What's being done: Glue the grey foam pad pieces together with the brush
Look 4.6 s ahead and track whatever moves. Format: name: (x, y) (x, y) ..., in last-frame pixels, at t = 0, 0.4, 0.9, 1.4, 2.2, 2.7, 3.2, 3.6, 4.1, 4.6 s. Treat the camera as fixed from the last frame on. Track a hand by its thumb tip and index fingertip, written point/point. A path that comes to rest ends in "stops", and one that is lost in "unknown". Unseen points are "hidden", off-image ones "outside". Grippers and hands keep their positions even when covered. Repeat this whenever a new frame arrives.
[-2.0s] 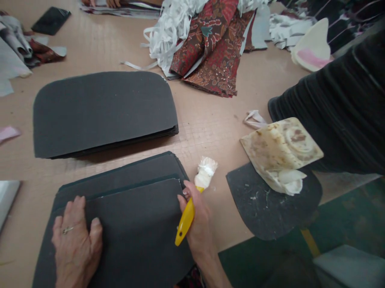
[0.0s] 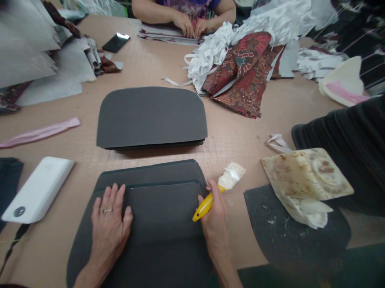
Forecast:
yellow-handled glue brush: (218, 191) (206, 203) (203, 205) (195, 204) (223, 238) (208, 228) (223, 218) (217, 218) (229, 229) (133, 271)
grey foam pad: (147, 238) (144, 241) (141, 245) (141, 245) (141, 245) (142, 224) (156, 216) (159, 217) (162, 204) (162, 204)
dark green foam pad: (5, 180) (5, 180) (5, 180) (5, 180) (5, 180) (5, 180) (5, 180) (5, 180) (5, 180) outside
left hand: (128, 208)/(124, 186) (127, 209)/(125, 188) (158, 216)/(167, 196) (164, 216)/(165, 195) outside/(138, 268) (162, 268)/(154, 237) (94, 249)/(73, 233) (94, 258)/(72, 245) (19, 265)/outside outside
right hand: (204, 196)/(206, 181) (201, 201)/(195, 189) (200, 205)/(195, 193) (184, 207)/(181, 191) (207, 239)/(201, 223) (195, 238)/(193, 221) (207, 227)/(210, 201) (199, 228)/(208, 198) (209, 235)/(214, 209) outside/(123, 244)

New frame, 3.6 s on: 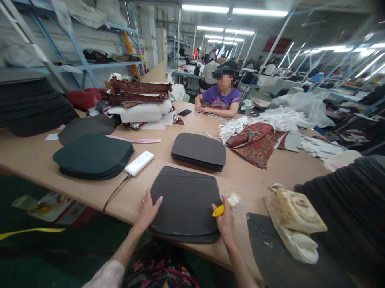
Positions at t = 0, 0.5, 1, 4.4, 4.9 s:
yellow-handled glue brush: (225, 206) (232, 212) (188, 192) (343, 271) outside
dark green foam pad: (93, 153) (93, 153) (103, 158) (182, 185) (182, 185)
left hand: (159, 198)/(148, 190) (145, 178)/(135, 168) (100, 168)/(105, 168) unknown
right hand: (214, 205)/(222, 196) (219, 208)/(224, 202) (177, 194)/(182, 186) (333, 259)/(328, 253) (340, 268)/(338, 268)

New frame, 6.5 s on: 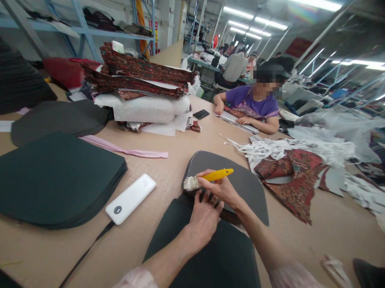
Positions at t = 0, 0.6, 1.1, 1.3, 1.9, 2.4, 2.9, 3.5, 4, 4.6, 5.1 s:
yellow-handled glue brush: (208, 178) (207, 161) (233, 142) (223, 140) (266, 158) (282, 169) (290, 186) (310, 239) (288, 241) (247, 214) hidden
left hand: (221, 217)/(223, 206) (221, 216)/(223, 203) (220, 216)/(223, 202) (218, 214)/(222, 202) (213, 206)/(224, 200) (210, 202)/(223, 199) (214, 202)/(223, 200) (216, 204)/(225, 201) (197, 176)/(204, 165) (188, 178)/(198, 166) (211, 199)/(221, 182)
right hand: (200, 177)/(199, 176) (200, 160)/(199, 161) (225, 140)/(222, 141) (219, 141)/(216, 141) (260, 157)/(257, 157) (277, 166)/(272, 166) (286, 182)/(281, 182) (300, 228)/(292, 225) (276, 227)/(267, 222) (239, 208)/(234, 207) unknown

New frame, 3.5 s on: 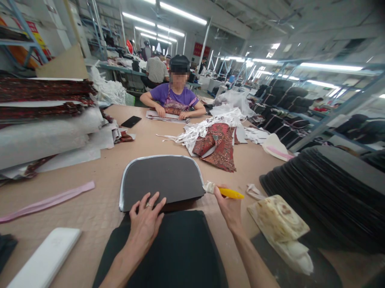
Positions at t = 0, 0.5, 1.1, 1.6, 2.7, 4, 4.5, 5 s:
yellow-handled glue brush: (223, 191) (201, 207) (174, 205) hidden (259, 201) (239, 269) (234, 265) (231, 265)
grey foam pad: (162, 181) (162, 181) (162, 181) (162, 181) (184, 188) (166, 271) (165, 273) (169, 262)
left hand: (157, 210)/(166, 201) (121, 197)/(129, 181) (115, 205)/(126, 185) (148, 210)/(154, 186) (72, 251)/(32, 204) outside/(81, 260) outside/(86, 260) unknown
right hand: (216, 188)/(214, 188) (190, 203)/(189, 201) (164, 204)/(166, 205) unknown

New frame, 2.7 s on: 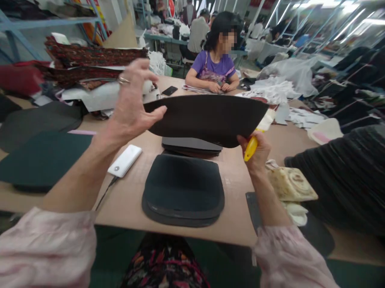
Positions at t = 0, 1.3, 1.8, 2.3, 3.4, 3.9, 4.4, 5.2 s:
yellow-handled glue brush: (257, 136) (232, 190) (229, 190) (227, 190) (227, 188) (229, 188) (228, 186) (223, 198)
grey foam pad: (205, 120) (184, 180) (183, 182) (185, 181) (184, 184) stops
left hand: (159, 111)/(153, 83) (152, 177)/(143, 156) (153, 179)/(145, 158) unknown
right hand: (239, 136)/(242, 137) (220, 193)/(227, 180) (220, 193)/(226, 180) (220, 196)/(221, 181) (220, 194)/(221, 180) (222, 192)/(224, 179) (222, 191)/(223, 179) (214, 198)/(216, 191)

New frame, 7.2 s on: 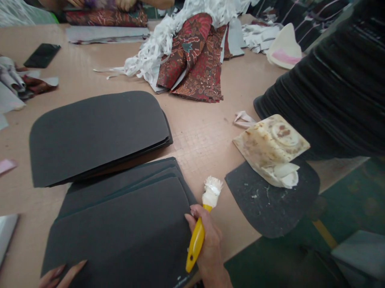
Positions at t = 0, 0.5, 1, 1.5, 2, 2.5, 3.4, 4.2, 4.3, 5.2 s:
yellow-handled glue brush: (203, 223) (199, 226) (200, 222) (201, 222) (196, 220) (199, 222) (199, 214) (197, 211) (196, 210) (179, 204)
grey foam pad: (120, 240) (120, 240) (131, 249) (142, 258) (113, 272) (118, 250) (123, 240) (122, 242) (122, 243) (118, 267)
right hand: (189, 219)/(189, 209) (190, 226)/(185, 213) (188, 222)/(186, 210) (183, 233)/(189, 210) (180, 228)/(185, 210) (186, 220)/(186, 207) (188, 212)/(188, 199) (187, 210)/(185, 198) (188, 210)/(184, 197) (180, 214)/(164, 202)

